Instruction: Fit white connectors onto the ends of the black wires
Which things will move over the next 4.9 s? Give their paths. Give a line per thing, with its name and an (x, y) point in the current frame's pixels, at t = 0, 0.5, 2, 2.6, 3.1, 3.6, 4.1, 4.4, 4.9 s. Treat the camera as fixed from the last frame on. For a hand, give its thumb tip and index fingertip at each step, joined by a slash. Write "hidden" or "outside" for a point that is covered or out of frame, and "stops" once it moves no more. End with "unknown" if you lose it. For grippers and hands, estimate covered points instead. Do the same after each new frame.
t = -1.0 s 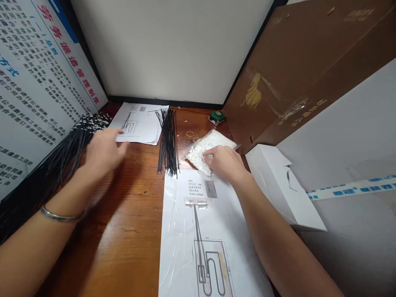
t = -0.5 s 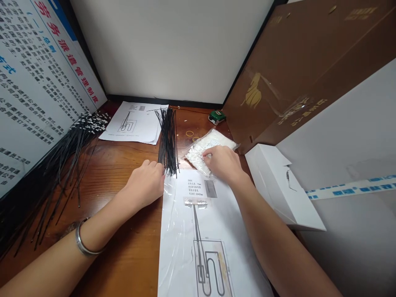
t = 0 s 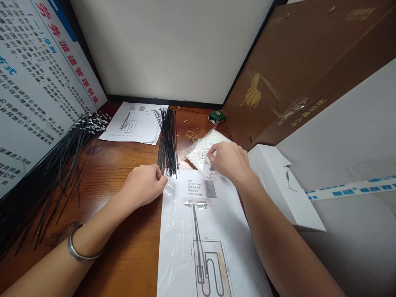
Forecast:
single black wire: hidden (164, 165) (164, 196) (144, 224) (138, 225) (142, 228) (143, 221) stops
small white connector: (210, 155) hidden hidden hidden hidden (170, 161) (168, 164) stops
left hand: (160, 177)/(158, 183) (161, 187)/(156, 198) (166, 174)/(162, 180) (161, 166)/(166, 171) (165, 163)/(168, 166) (170, 163)/(170, 170) (170, 167)/(171, 172) stops
right hand: (216, 157)/(211, 159) (160, 176)/(161, 179) (156, 218)/(160, 220) outside outside (171, 161)/(173, 161) (169, 165)/(171, 163) (169, 166)/(170, 162) (167, 165)/(167, 166)

